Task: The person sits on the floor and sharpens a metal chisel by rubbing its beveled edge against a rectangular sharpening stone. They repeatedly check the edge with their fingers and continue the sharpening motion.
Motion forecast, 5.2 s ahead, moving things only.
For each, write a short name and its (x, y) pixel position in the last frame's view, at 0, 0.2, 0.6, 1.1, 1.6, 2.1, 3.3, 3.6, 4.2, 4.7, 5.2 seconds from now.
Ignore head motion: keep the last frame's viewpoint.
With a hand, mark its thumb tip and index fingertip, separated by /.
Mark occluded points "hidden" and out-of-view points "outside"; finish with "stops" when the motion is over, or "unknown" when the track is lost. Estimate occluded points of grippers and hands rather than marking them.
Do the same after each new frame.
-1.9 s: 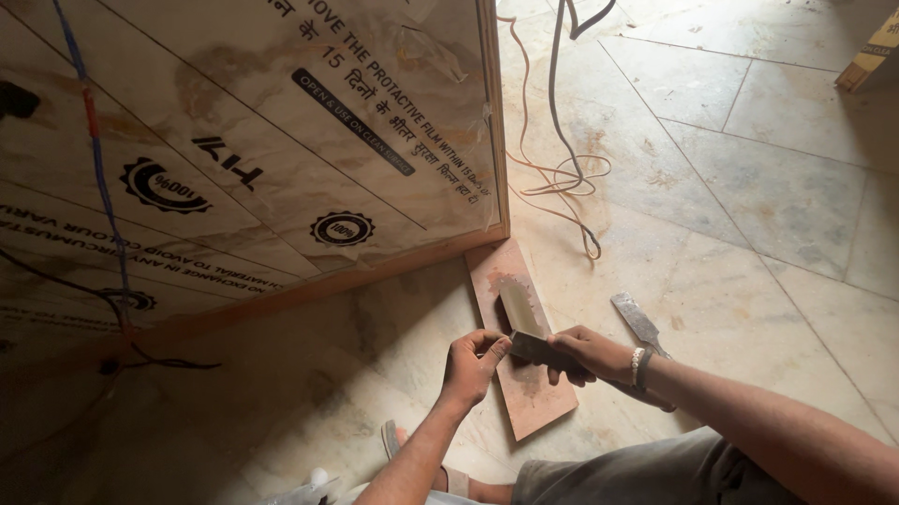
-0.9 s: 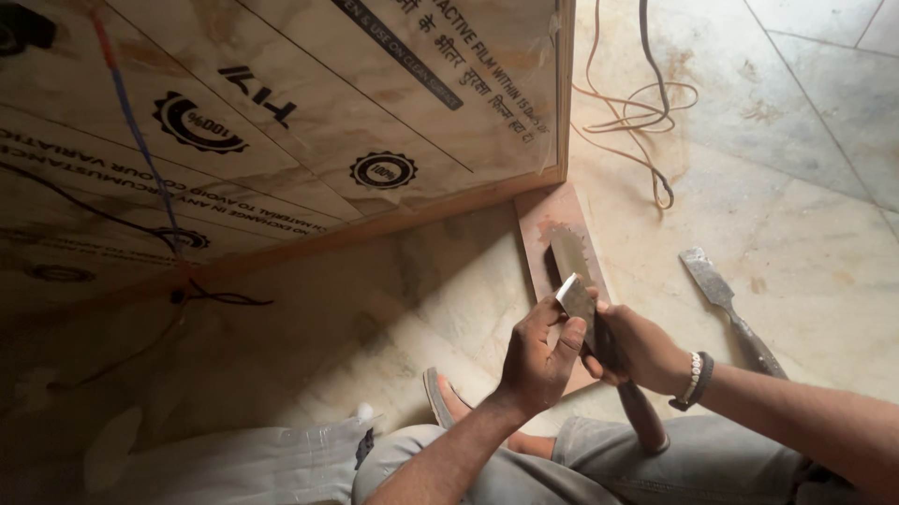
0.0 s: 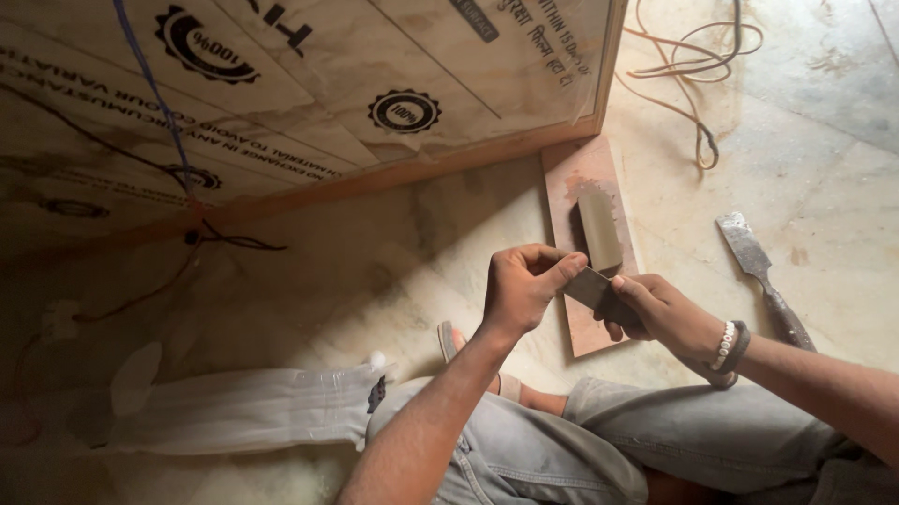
wide metal chisel with reddish-brown wooden handle: (628, 313) (623, 317) (629, 308) (630, 309) (634, 316) (633, 315) (633, 316) (630, 314) (635, 311) (642, 298) (648, 289)
left hand: (579, 258)/(579, 266) (579, 260)/(568, 276) (526, 231)/(544, 259) (579, 268)/(582, 271) (593, 259)/(574, 286) (593, 258)/(567, 287) (595, 262)/(588, 270) (589, 258)/(586, 268) (593, 260)/(589, 266) (583, 257)/(574, 265) (589, 266)/(578, 263)
right hand: (618, 277)/(606, 318) (613, 283)/(605, 324) (630, 271)/(608, 310) (630, 270)/(612, 312) (624, 279)/(611, 321) (620, 280)/(608, 318) (620, 280)/(610, 317) (620, 279)/(609, 315) (626, 280)/(614, 315) (637, 264)/(618, 294) (651, 251)/(626, 288)

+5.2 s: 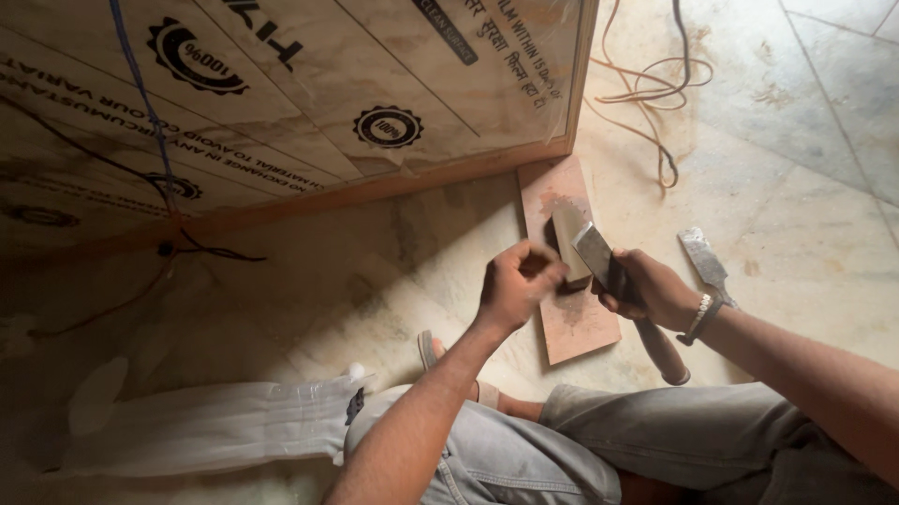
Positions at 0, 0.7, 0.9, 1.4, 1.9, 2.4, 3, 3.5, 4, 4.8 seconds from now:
wide metal chisel with reddish-brown wooden handle: (621, 288) (604, 294) (607, 296) (603, 300) (606, 291) (636, 273) (663, 265) (654, 250) (654, 239) (642, 200)
left hand: (563, 265)/(553, 264) (572, 272)/(569, 245) (568, 274)/(565, 247) (556, 257)/(552, 268) (556, 256)/(553, 263) (561, 277)/(549, 284) (574, 337)/(567, 260) (575, 331)/(569, 264) (575, 330)/(569, 254) (579, 279)/(559, 228)
right hand: (621, 251)/(600, 287) (599, 262)/(584, 302) (597, 262)/(584, 300) (588, 271)/(581, 306) (598, 262)/(586, 296) (632, 221)/(606, 264) (596, 273)/(583, 246) (597, 271)/(572, 249) (590, 262)/(569, 245) (575, 215)/(570, 211)

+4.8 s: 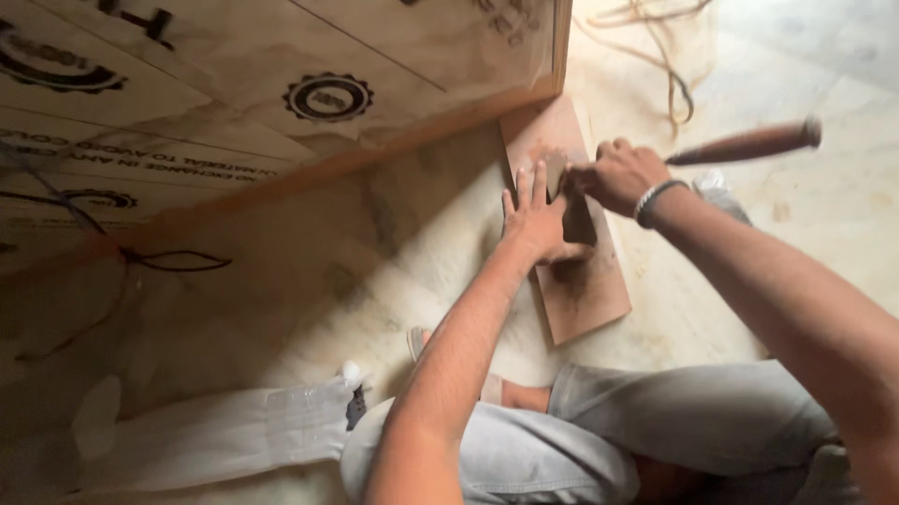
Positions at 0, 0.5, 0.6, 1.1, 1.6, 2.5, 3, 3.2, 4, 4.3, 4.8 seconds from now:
wide metal chisel with reddish-brown wooden handle: (663, 163) (659, 187) (676, 188) (669, 208) (682, 218) (678, 213) (672, 197) (656, 191) (659, 176) (676, 236) (678, 228)
left hand: (587, 263)/(563, 199) (581, 270)/(566, 198) (581, 283)/(564, 214) (583, 297)/(571, 220) (583, 318)/(578, 232) (588, 307)/(573, 226) (597, 300)/(570, 223) (597, 286)/(563, 203) (588, 281)/(564, 209) (586, 329)/(564, 252) (588, 338)/(568, 247)
right hand: (580, 188)/(574, 181) (587, 196)/(587, 193) (594, 211)/(590, 206) (597, 224)/(590, 216) (601, 238)/(592, 227) (597, 228)/(590, 212) (593, 219)/(594, 210) (578, 214)/(577, 199) (578, 201)/(580, 192) (594, 247)/(585, 235) (592, 256)/(578, 234)

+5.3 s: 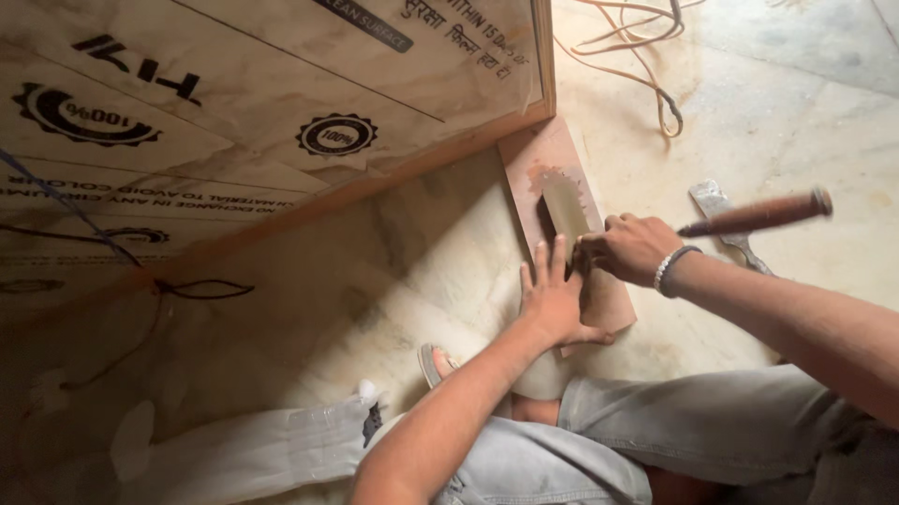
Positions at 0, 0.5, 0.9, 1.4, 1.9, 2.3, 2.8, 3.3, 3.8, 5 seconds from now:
wide metal chisel with reddish-brown wooden handle: (673, 234) (673, 237) (673, 239) (683, 245) (708, 201) (683, 320) (656, 314) (666, 323) (660, 328) (656, 329)
left hand: (605, 332)/(575, 254) (592, 329)/(569, 254) (592, 330)/(568, 258) (611, 329)/(577, 255) (585, 255)/(552, 192) (555, 284)/(562, 283) (576, 298)/(592, 289) (604, 287)/(603, 284) (608, 294)/(603, 290) (603, 300)/(599, 288)
right hand: (593, 252)/(582, 241) (591, 250)/(582, 237) (589, 252)/(591, 242) (596, 259)/(590, 248) (610, 196)/(609, 180) (649, 268)/(623, 316) (616, 265)/(606, 317) (621, 276)/(618, 323) (613, 286)/(618, 332) (608, 285)/(626, 327)

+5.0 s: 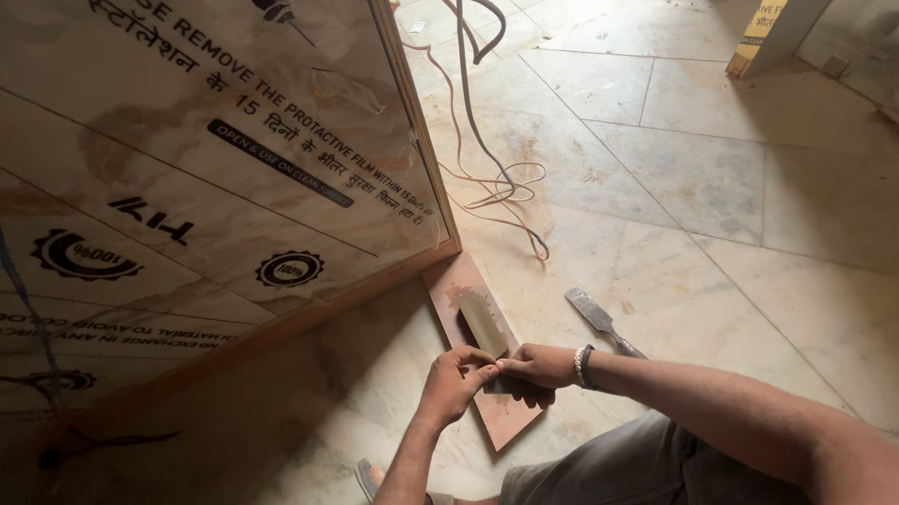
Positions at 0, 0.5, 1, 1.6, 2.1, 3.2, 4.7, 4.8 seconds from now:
left hand: (495, 369)/(491, 362) (492, 368)/(490, 368) (493, 363)/(487, 374) (490, 354)/(488, 365) (486, 353)/(485, 365) (490, 361)/(489, 369) (500, 365)/(495, 350) (501, 366)/(499, 352)
right hand: (498, 360)/(521, 394) (499, 362)/(522, 395) (499, 363)/(524, 396) (500, 353)/(519, 388) (498, 354)/(517, 388) (503, 355)/(507, 386) (510, 345)/(518, 379) (510, 345)/(522, 382)

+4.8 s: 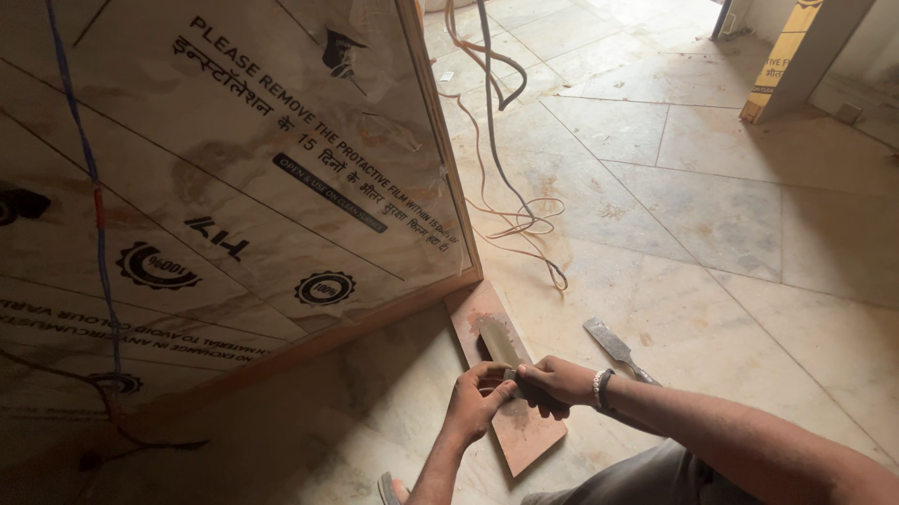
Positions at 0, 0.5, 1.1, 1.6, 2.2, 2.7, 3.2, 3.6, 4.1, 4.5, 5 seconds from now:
wide metal chisel with reddish-brown wooden handle: (558, 400) (558, 403) (561, 402) (563, 402) (570, 408) (573, 410) (572, 410) (571, 408) (574, 406) (573, 405) (574, 399)
left hand: (512, 384)/(511, 371) (509, 378)/(507, 376) (512, 376)/(516, 377) (514, 379)/(514, 382) (524, 388)/(519, 390) (528, 397)/(520, 398) (529, 395)/(516, 402) (517, 382)/(508, 388) (529, 387)/(521, 375) (520, 381)/(514, 371) (524, 392)/(517, 371)
right hand: (521, 365)/(532, 402) (520, 376)/(540, 414) (519, 374)/(537, 412) (521, 373)/(534, 411) (524, 385)/(538, 422) (525, 393)/(537, 421) (523, 391)/(538, 421) (524, 385)/(537, 421) (526, 382)/(541, 419) (526, 381)/(540, 418) (527, 373)/(537, 409)

